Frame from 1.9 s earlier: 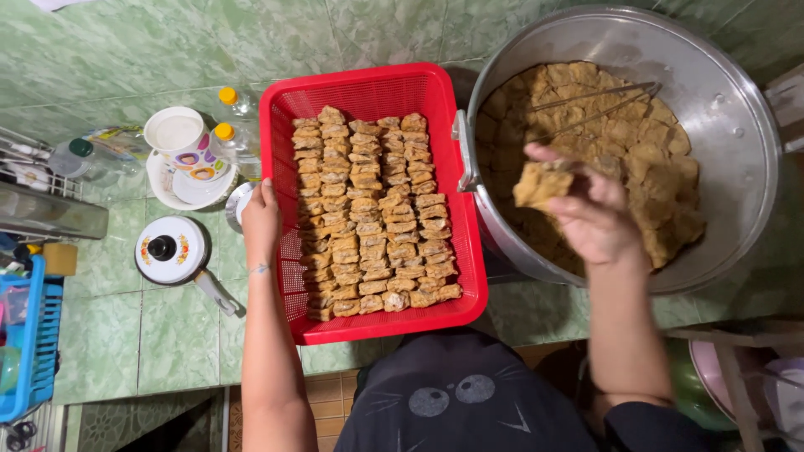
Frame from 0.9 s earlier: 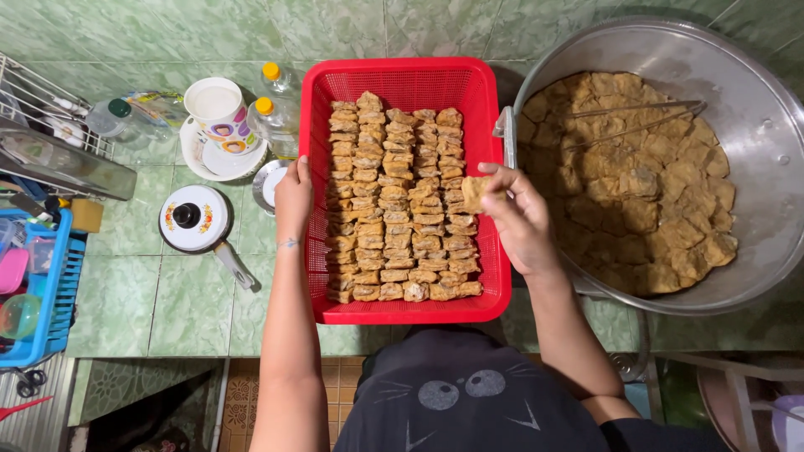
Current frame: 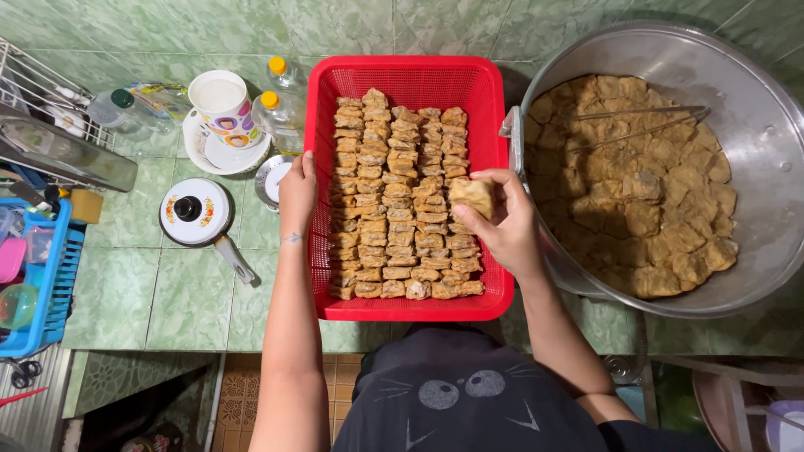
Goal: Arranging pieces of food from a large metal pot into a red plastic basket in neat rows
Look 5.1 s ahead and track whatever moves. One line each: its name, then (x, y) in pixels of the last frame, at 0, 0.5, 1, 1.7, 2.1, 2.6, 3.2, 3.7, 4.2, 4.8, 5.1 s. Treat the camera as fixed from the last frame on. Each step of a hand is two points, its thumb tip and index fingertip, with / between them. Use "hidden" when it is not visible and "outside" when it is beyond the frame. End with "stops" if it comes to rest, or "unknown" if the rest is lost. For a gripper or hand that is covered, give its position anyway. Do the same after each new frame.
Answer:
fried tofu piece: (471, 197) (447, 159) (431, 106) (407, 102) stops
right hand: (459, 208)/(475, 180) (440, 166)/(451, 146) (433, 113)/(440, 99) (420, 115)/(416, 97) (423, 110)/(419, 95) (419, 110)/(420, 100) (424, 124)/(425, 125) (435, 86)/(435, 91) (446, 91)/(434, 88) (490, 213)/(478, 190) (504, 201)/(486, 186)

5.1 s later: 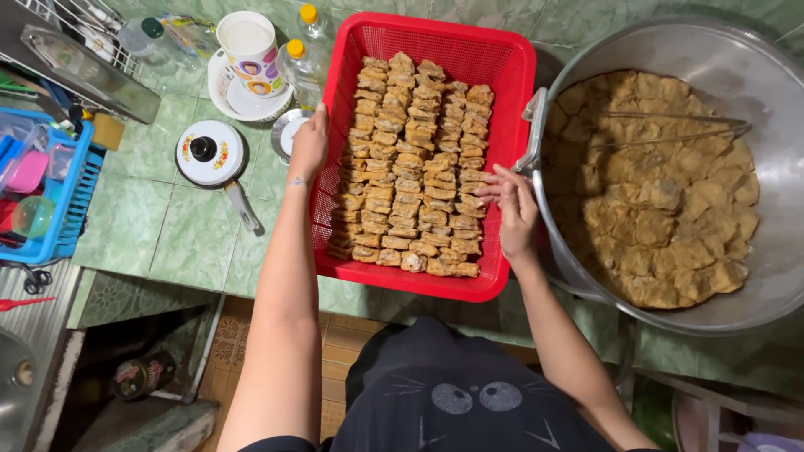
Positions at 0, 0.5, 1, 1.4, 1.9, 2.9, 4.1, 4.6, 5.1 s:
fried tofu piece: (662, 195) (662, 195) (662, 195) (662, 195) (659, 195) (469, 185) (462, 185) (456, 178) (449, 145)
left hand: (324, 103)/(331, 116) (326, 104)/(333, 131) (327, 104)/(331, 133) (324, 102)/(329, 129) (325, 104)/(328, 143) (323, 104)/(333, 127) stops
right hand: (510, 185)/(496, 167) (483, 189)/(476, 178) (473, 191)/(470, 184) (554, 213)/(553, 195) (649, 201)/(663, 172) (457, 201)/(470, 181) (459, 200)/(484, 162) (454, 185)/(459, 170) (447, 154)/(444, 140)

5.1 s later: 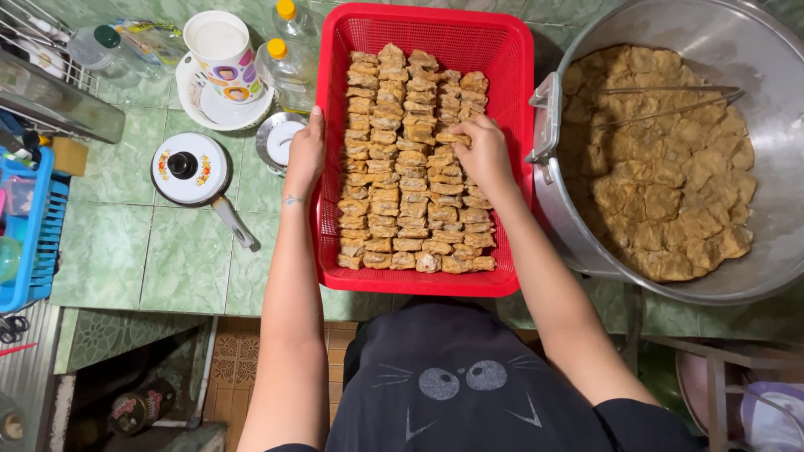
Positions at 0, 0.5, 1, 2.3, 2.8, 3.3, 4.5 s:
fried tofu piece: (452, 138) (447, 143) (443, 150) stops
left hand: (318, 109)/(328, 127) (319, 108)/(328, 126) (318, 109)/(327, 126) (315, 109)/(322, 150) (316, 108)/(316, 146) stops
right hand: (453, 149)/(450, 134) (450, 155)/(439, 147) (459, 161)/(441, 154) (721, 216)/(726, 199) (695, 205)/(696, 190) (695, 201)/(700, 178) (709, 137)/(734, 132)

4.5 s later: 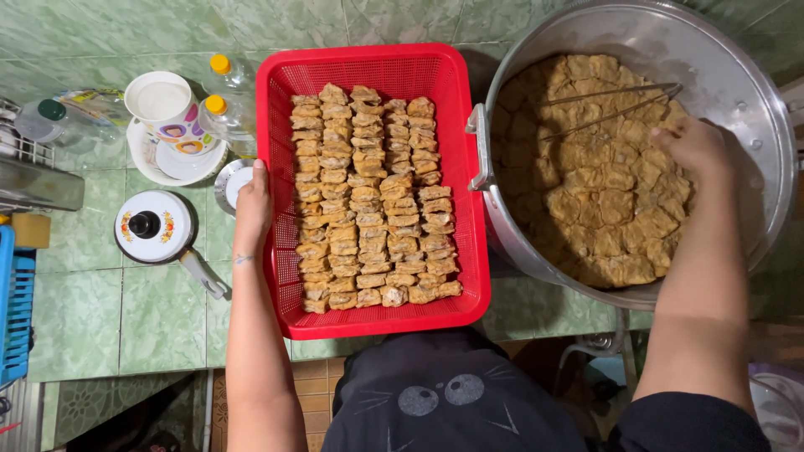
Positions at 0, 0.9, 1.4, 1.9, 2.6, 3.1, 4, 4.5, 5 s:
fried tofu piece: (668, 127) (774, 78) (518, 192) (462, 213) (461, 216) (449, 226) (453, 241) (455, 241) (455, 222)
left hand: (257, 162)/(260, 195) (258, 159)/(264, 194) (261, 164)/(279, 181) stops
right hand: (650, 134)/(675, 126) (775, 72)/(776, 62) (529, 210)/(528, 176) (474, 232)/(467, 194) (467, 228)/(464, 197) (446, 249)/(462, 217) (437, 257)/(454, 230) (436, 255)/(452, 229) (450, 241)/(470, 195)

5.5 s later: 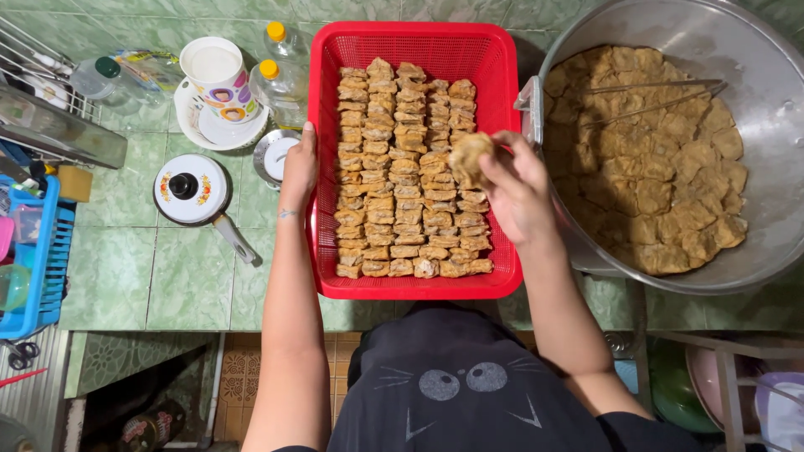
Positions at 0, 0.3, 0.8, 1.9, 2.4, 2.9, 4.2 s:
fried tofu piece: (470, 158) (430, 129) (439, 142) stops
left hand: (310, 126)/(323, 145) (310, 125)/(323, 144) (311, 125)/(324, 145) (311, 127)/(325, 145) (311, 126)/(324, 144) (311, 125)/(324, 143) (309, 119)/(311, 158)
right hand: (486, 156)/(490, 136) (437, 122)/(436, 115) (449, 130)/(450, 129) (436, 139)/(439, 137) (443, 149)/(444, 147) (440, 121)/(445, 127) (770, 100)/(763, 88)

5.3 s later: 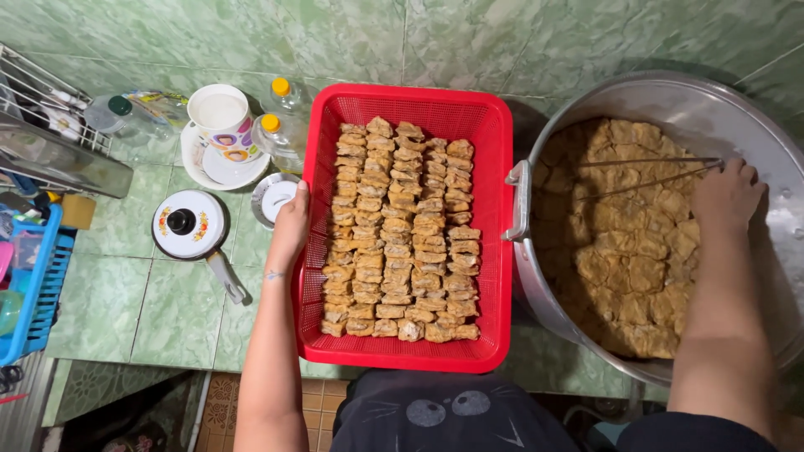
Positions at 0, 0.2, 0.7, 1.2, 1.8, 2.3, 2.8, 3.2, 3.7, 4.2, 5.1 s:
fried tofu piece: hidden hidden hidden (747, 186) hidden hidden hidden hidden (649, 192) stops
right hand: (709, 182)/(720, 177) (703, 179)/(718, 176) (705, 191)/(718, 183) (738, 200)/(751, 187) (720, 197)/(718, 185) (718, 219)/(717, 216) (734, 214)/(730, 212) (728, 230)/(743, 224) (723, 249)/(715, 227) (718, 254)/(731, 246) (705, 237)/(712, 220)

